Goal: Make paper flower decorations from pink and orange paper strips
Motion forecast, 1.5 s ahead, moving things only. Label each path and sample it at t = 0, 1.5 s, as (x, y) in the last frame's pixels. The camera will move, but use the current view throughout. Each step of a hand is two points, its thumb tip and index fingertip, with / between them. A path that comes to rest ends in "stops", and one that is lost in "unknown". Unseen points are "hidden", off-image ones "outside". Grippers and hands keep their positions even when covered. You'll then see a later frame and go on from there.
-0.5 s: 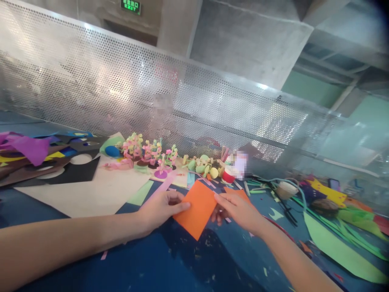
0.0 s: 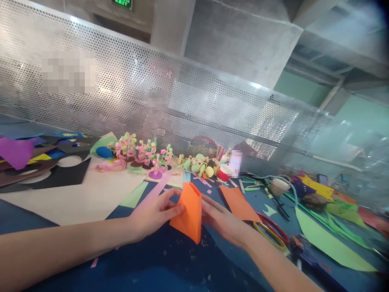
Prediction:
orange paper sheet: (189, 212) (194, 231)
left hand: (184, 206)/(188, 202) (186, 224)/(194, 206)
right hand: (200, 202)/(192, 193) (236, 203)/(234, 204)

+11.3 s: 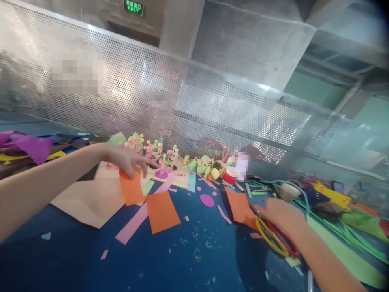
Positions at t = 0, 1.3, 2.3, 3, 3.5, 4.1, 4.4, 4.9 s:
orange paper sheet: hidden (185, 223) (177, 236) (175, 238) (173, 235) (174, 230) stops
right hand: (256, 206)/(265, 213) (210, 199)/(200, 208) (199, 208)/(197, 217) (198, 209)/(195, 218) (197, 212)/(195, 219) (198, 211)/(197, 218) (201, 207)/(197, 216) (199, 211)/(197, 218)

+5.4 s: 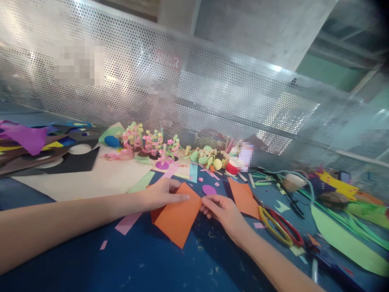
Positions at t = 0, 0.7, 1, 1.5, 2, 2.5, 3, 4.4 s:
orange paper sheet: (179, 216) (190, 187) (187, 188) (187, 188) (187, 188) (187, 189) (186, 189) (185, 196)
left hand: (190, 197)/(193, 198) (185, 181)/(186, 180) (183, 179)/(185, 181) (183, 179)/(186, 182) (181, 179)/(184, 182) (182, 179)/(184, 181) (183, 181)/(186, 183) (185, 184)/(186, 184)
right hand: (202, 198)/(200, 206) (210, 191)/(210, 191) (207, 193)/(205, 197) (207, 195)/(204, 199) (207, 196)/(204, 200) (205, 197)/(206, 203) (211, 191)/(205, 199) (204, 199)/(209, 206)

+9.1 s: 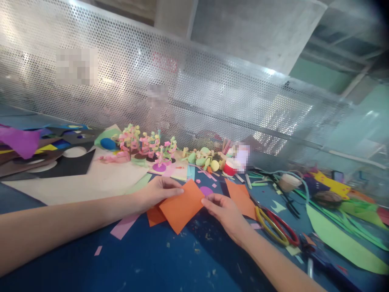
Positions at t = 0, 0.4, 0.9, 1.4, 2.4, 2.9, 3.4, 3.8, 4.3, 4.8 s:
orange paper sheet: (181, 206) (181, 206) (193, 209) (189, 223) (198, 220) (194, 220) (195, 224) (195, 224) (193, 218) (193, 216)
left hand: (185, 191)/(185, 193) (184, 190)/(185, 190) (188, 180)/(191, 173) (197, 193)/(196, 193) (192, 189)/(192, 191) stops
right hand: (202, 200)/(203, 205) (203, 198)/(201, 203) (205, 193)/(207, 197) (199, 197)/(197, 198) (202, 190)/(198, 190) (202, 188)/(197, 192) stops

